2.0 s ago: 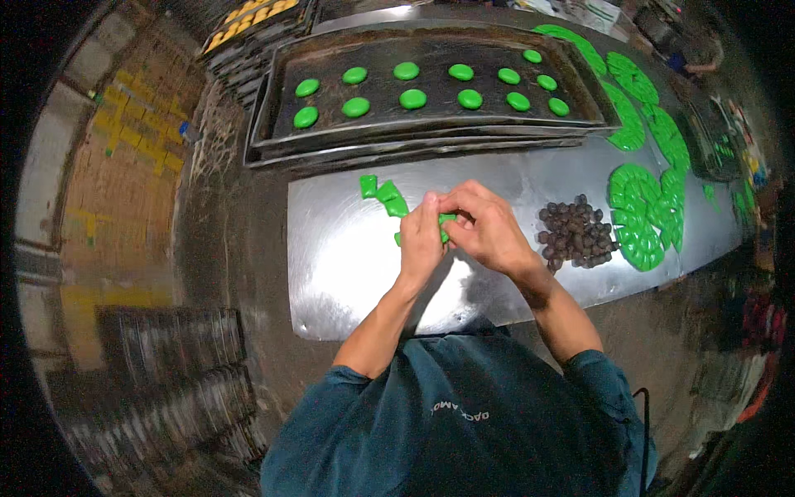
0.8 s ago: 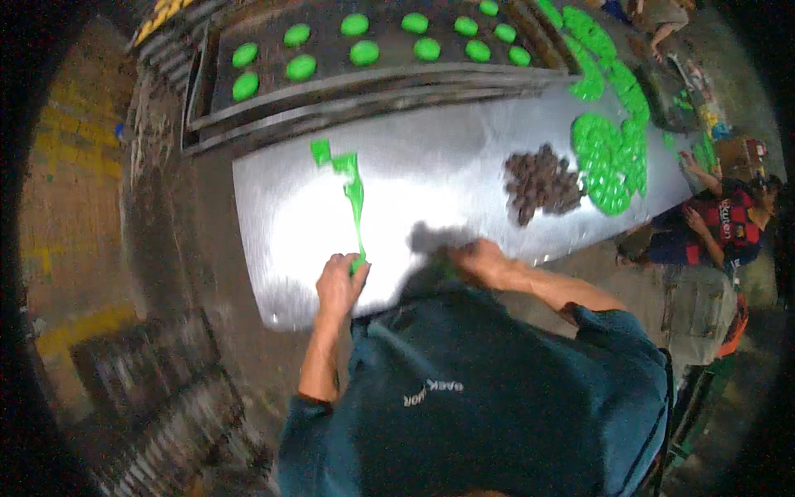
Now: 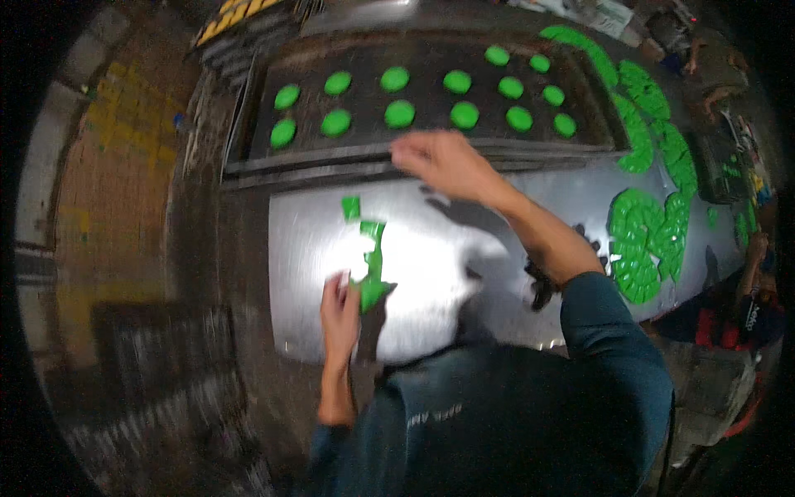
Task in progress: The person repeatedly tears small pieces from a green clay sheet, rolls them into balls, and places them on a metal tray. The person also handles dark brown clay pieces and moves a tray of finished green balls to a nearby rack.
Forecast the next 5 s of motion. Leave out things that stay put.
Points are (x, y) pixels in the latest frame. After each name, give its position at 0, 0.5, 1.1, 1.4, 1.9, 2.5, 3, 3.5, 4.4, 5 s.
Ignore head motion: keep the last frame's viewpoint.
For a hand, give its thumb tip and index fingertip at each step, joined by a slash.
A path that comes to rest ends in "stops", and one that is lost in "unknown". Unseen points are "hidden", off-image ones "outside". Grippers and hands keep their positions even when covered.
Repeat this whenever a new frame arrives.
green dough piece 2: (370, 293) (415, 281) (444, 283) (465, 263) (461, 255) (386, 327) (400, 291) (357, 303) (423, 331) (445, 340)
green dough piece 3: (374, 261) (374, 261) (374, 261) (374, 261) (374, 261) (374, 261) (374, 261) (374, 261) (374, 261) (383, 338)
dark brown ball 1: hidden hidden hidden (522, 249) (465, 255) hidden hidden hidden hidden hidden
left hand: (354, 285)/(353, 275) (405, 262)/(413, 269) (438, 277)/(441, 271) (459, 259)/(463, 259) (466, 253)/(467, 239) (368, 279)/(405, 283) (380, 253)/(417, 257) (350, 253)/(391, 264) (310, 312)/(316, 308) (403, 326)/(394, 314)
right hand: (401, 160)/(401, 150) (432, 238)/(418, 256) (527, 275)/(529, 269) (522, 257)/(523, 248) (478, 246)/(476, 236) (402, 308)/(401, 298) (414, 278)/(412, 263) (380, 305)/(372, 295) (407, 295)/(404, 269) (452, 342)/(452, 322)

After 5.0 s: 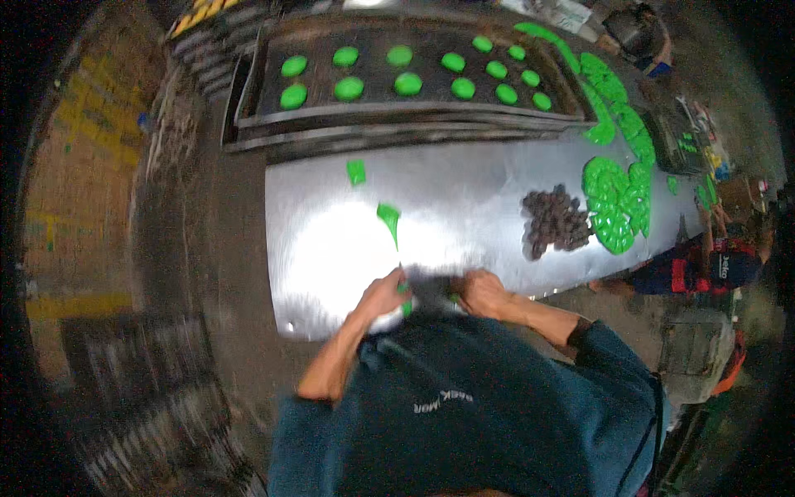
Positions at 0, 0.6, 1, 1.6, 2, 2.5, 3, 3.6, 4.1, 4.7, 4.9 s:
green dough piece 2: (456, 298) (445, 40) stops
green dough piece 3: (405, 296) (353, 267) (243, 259) (404, 222) (454, 220) (470, 209) (436, 217) (429, 225) (422, 218) (442, 284) (435, 294)
dark brown ball 2: hidden hidden hidden hidden hidden (526, 198) (434, 218) hidden hidden hidden hidden
left hand: (412, 292)/(400, 282) (356, 270)/(342, 257) (241, 256)/(238, 254) (386, 206)/(391, 212) (437, 223)/(444, 221) (457, 211)/(459, 207) (436, 220)/(433, 205) (402, 197)/(427, 209) (400, 189)/(430, 199) (334, 274)/(339, 269) (297, 287)/(302, 282)
right hand: (460, 302)/(458, 282) (437, 48)/(434, 40) (388, 267)/(376, 234) (401, 188)/(394, 205) (441, 264)/(443, 242) (527, 206)/(527, 195) (447, 210)/(443, 198) (434, 220)/(431, 200) (428, 214)/(424, 195) (455, 293)/(444, 284) (438, 233)/(440, 193)

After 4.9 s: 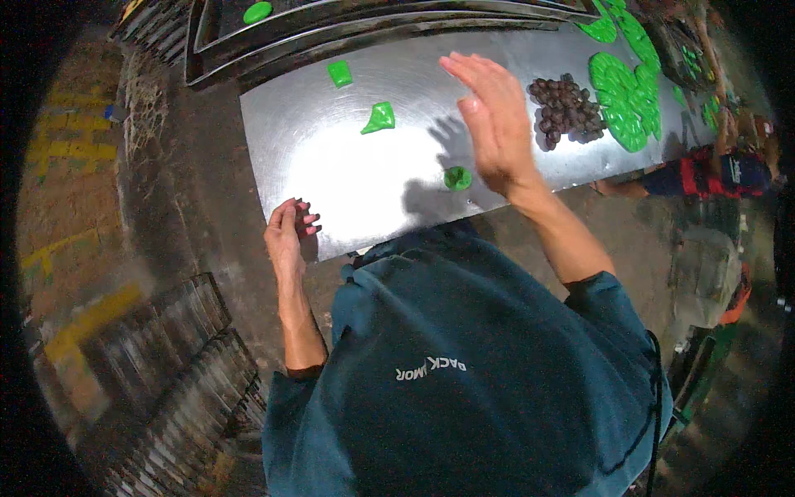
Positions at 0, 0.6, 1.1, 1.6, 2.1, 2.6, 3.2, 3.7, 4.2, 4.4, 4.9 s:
green dough piece 3: (457, 179) (466, 155) outside outside stops
green dough piece 4: (380, 117) (401, 124) (352, 192) (391, 147) (429, 108) (412, 111) (424, 93) (414, 107) (423, 72) (422, 80) (447, 170)
dark brown ball 3: hidden hidden hidden hidden hidden (521, 87) (420, 93) hidden hidden hidden hidden
left hand: (293, 204)/(299, 198) (400, 129)/(387, 134) (341, 190)/(337, 187) (363, 60)/(368, 76) (422, 111)/(427, 110) (398, 114)/(399, 110) (407, 90)/(418, 87) (386, 117)/(387, 88) (365, 49)/(414, 57) (379, 58)/(419, 67) (374, 185)/(375, 177)
right hand: (454, 105)/(450, 61) (468, 147)/(462, 125) outside (379, 67)/(382, 71) (440, 161)/(429, 133) (525, 88)/(523, 84) (436, 75)/(429, 69) (435, 122)/(423, 98) (432, 94)/(431, 78) (425, 83)/(417, 61) (464, 184)/(454, 176)

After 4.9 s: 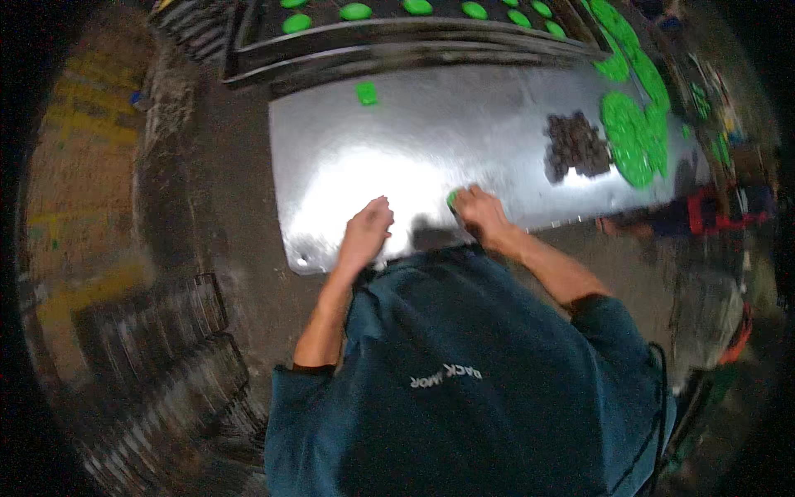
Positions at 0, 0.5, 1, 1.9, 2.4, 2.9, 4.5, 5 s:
green dough piece 4: (453, 200) (438, 133) (417, 59) outside stops
green dough piece 5: (366, 93) (366, 93) (369, 97) (352, 73) (438, 150) (459, 136) (446, 108) (399, 124)
left hand: (384, 209)/(386, 201) (330, 206)/(334, 199) (375, 100)/(365, 106) (342, 79)/(353, 94) (428, 150)/(435, 149) (450, 136)/(449, 131) (413, 88)/(438, 101) (369, 101)/(405, 109)
right hand: (469, 214)/(460, 206) (422, 176)/(423, 148) (429, 60)/(422, 37) (365, 73)/(372, 87) (442, 192)/(443, 177) (551, 142)/(552, 134) (455, 103)/(448, 84) (406, 124)/(402, 105)

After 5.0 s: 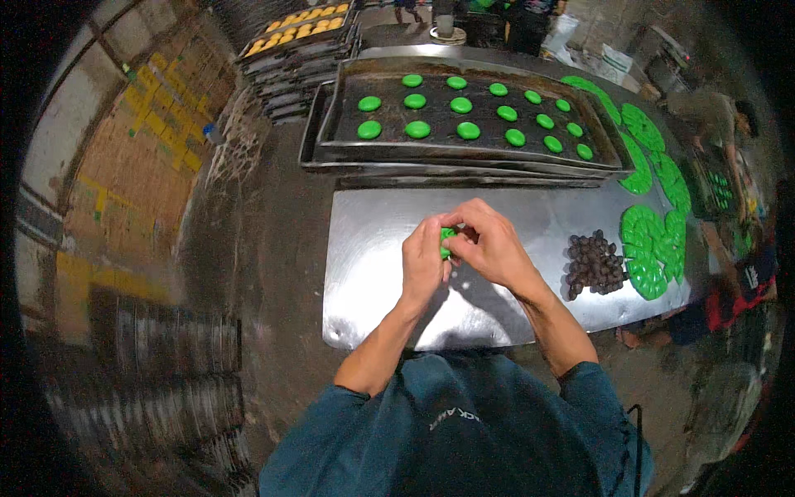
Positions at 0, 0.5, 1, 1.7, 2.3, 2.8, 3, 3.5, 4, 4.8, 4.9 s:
green dough piece 1: (533, 97) (533, 97) (533, 97) (533, 97) (533, 97) (533, 97) (533, 97) (533, 97) (533, 97) (637, 305) (656, 354)
green dough piece 2: (498, 88) (498, 88) (498, 88) (498, 88) (498, 88) (498, 88) (498, 88) (498, 88) (498, 88) (597, 296) (627, 338)
green dough piece 3: (456, 82) (456, 82) (456, 82) (456, 82) (456, 82) (456, 82) (456, 82) (456, 82) (456, 82) (546, 286) (592, 319)
green dough piece 4: (412, 81) (412, 81) (412, 81) (412, 81) (412, 81) (412, 81) (412, 81) (412, 81) (412, 81) (485, 277) (546, 302)
green dough piece 5: (446, 241) (464, 303) (444, 187) outside (372, 79) (372, 79) (370, 84) (366, 87) (366, 87) (409, 261) (482, 273)
dark metal baking tray: (482, 111) (482, 111) (482, 111) (482, 111) (482, 111) (482, 111) (482, 111) (482, 111) (445, 135) (574, 368) (597, 398)
left hand: (427, 218)/(452, 228) (416, 293)/(416, 284) (344, 316)/(352, 313) (321, 343)/(328, 339) (322, 148)/(315, 140) (338, 131)/(334, 121) (337, 132)/(333, 122) (315, 130)/(313, 116) (274, 210)/(269, 180) (354, 377)/(347, 340) (406, 388)/(411, 347)
right hand: (451, 241)/(451, 225) (477, 314)/(471, 308) (447, 276)/(452, 252) (393, 12)/outside (384, 210)/(375, 201) (382, 76)/(389, 72) (371, 84)/(380, 81) (420, 223)/(408, 216) (498, 217)/(488, 224) (560, 452)/(555, 443) (567, 478)/(564, 470)

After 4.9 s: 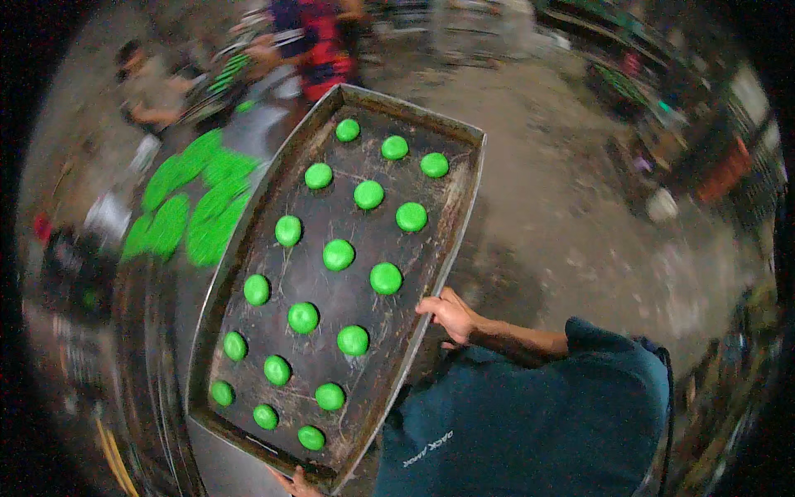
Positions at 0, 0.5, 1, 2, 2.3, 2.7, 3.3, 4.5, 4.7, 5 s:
green dough piece 1: (318, 176) (544, 219) (644, 218) (611, 81) (615, 72) (599, 58) (609, 65) (613, 76) (613, 76) hidden
green dough piece 2: (288, 230) (501, 223) (625, 200) (596, 76) (602, 69) (585, 57) (602, 67) (604, 75) (604, 75) hidden
green dough piece 3: (256, 288) (448, 224) (604, 178) (577, 67) (586, 61) (568, 51) (592, 65) (595, 72) (595, 72) hidden
green dough piece 4: (235, 345) (390, 230) (575, 157) (554, 59) (565, 55) (548, 48) (578, 68) (584, 70) (584, 70) hidden
green dough piece 5: (222, 393) (338, 237) (549, 127) (541, 38) (556, 36) (540, 32) (570, 56) (574, 67) (574, 67) hidden
dark metal baking tray: (322, 283) (477, 267) (592, 233) (580, 92) (590, 81) (577, 68) (601, 77) (604, 81) (604, 81) hidden
left hand: (303, 459)/(274, 450) (309, 331)/(304, 294) (484, 150)/(503, 136) (511, 53)/(512, 47) (530, 49)/(529, 44) (519, 43)/(518, 49) (567, 70)/(563, 71) (543, 94)/(542, 99) (547, 97)/(548, 103) (559, 122)/(559, 127)
right hand: (416, 308)/(414, 305) (519, 338)/(515, 337) (581, 304)/(576, 302) (598, 124)/(597, 126) (607, 108)/(606, 110) (594, 94)/(594, 95) (622, 111)/(621, 112) (545, 109)/(544, 117) (531, 98)/(528, 106) (531, 105)/(529, 114)

